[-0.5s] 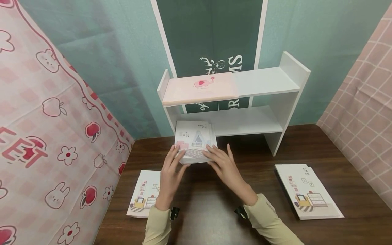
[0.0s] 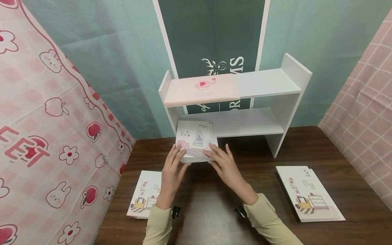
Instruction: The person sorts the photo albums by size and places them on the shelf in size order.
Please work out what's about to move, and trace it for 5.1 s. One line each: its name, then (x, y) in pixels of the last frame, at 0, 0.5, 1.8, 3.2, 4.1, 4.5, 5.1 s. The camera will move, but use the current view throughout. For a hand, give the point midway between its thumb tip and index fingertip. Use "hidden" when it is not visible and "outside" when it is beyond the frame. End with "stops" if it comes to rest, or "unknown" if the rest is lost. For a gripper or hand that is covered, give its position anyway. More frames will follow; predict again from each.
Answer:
stack of small albums with tent picture: (197, 141) (196, 139) (195, 136) (195, 133) (195, 131) stops
left hand: (191, 159) (190, 156) (189, 153) (190, 149) stops
right hand: (210, 158) (210, 156) (208, 153) (209, 149) (211, 147) stops

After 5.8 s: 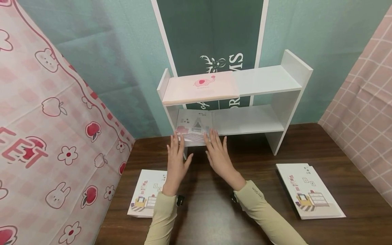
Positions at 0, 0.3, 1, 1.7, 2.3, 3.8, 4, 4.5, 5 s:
right hand: (210, 143) (211, 146) (214, 154) (210, 161) (207, 168) (195, 178) (194, 179) (193, 183) (191, 186)

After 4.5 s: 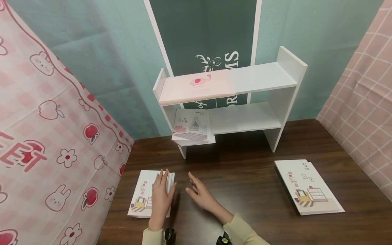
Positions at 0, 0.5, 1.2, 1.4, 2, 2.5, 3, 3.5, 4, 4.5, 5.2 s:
stack of medium albums with yellow desk picture: (148, 193) (148, 193) (148, 193) (148, 193) (148, 193) (148, 193) (148, 193) (148, 193) (153, 194) (154, 194) (157, 193)
left hand: (174, 178) (171, 182) (165, 185) (164, 186) (158, 189) (152, 190) (145, 192) (141, 194) (141, 194) (143, 194) (145, 193)
right hand: (191, 183) (190, 185) (189, 187) (187, 188) (183, 192) (182, 194) (179, 195) (178, 196) stops

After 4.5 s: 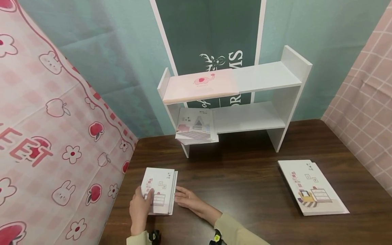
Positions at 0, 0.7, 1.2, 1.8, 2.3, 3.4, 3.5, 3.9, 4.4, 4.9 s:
stack of medium albums with yellow desk picture: (157, 191) (160, 190) (160, 190) (161, 189) (162, 188) (163, 188) (163, 188) (164, 189) stops

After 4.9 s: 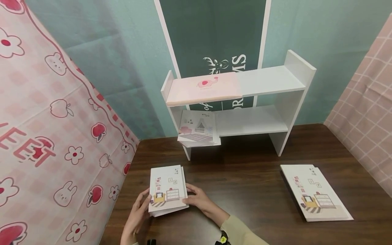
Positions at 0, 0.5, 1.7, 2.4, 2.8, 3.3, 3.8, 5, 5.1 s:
stack of medium albums with yellow desk picture: (168, 189) (170, 189) (175, 186) (177, 184) (176, 183) (177, 182) (176, 181) (178, 178) (179, 178)
left hand: (152, 194) (155, 194) (160, 192) (161, 190) stops
right hand: (186, 195) (189, 194) (195, 193) (197, 191) (197, 189) (198, 189) (198, 187) (202, 184) (202, 184)

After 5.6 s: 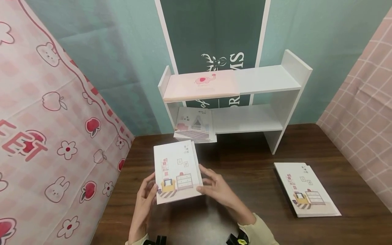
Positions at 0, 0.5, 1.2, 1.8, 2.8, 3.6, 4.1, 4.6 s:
stack of medium albums with yellow desk picture: (177, 171) (179, 169) (186, 165) (191, 163) (198, 159) (205, 156) (211, 154) (216, 151)
left hand: (159, 181) (161, 178) (167, 174) (172, 171) (179, 168) (187, 164) (193, 161) (198, 158)
right hand: (201, 179) (204, 176) (210, 174) (215, 172) (223, 170) (231, 167) (236, 165) (243, 162)

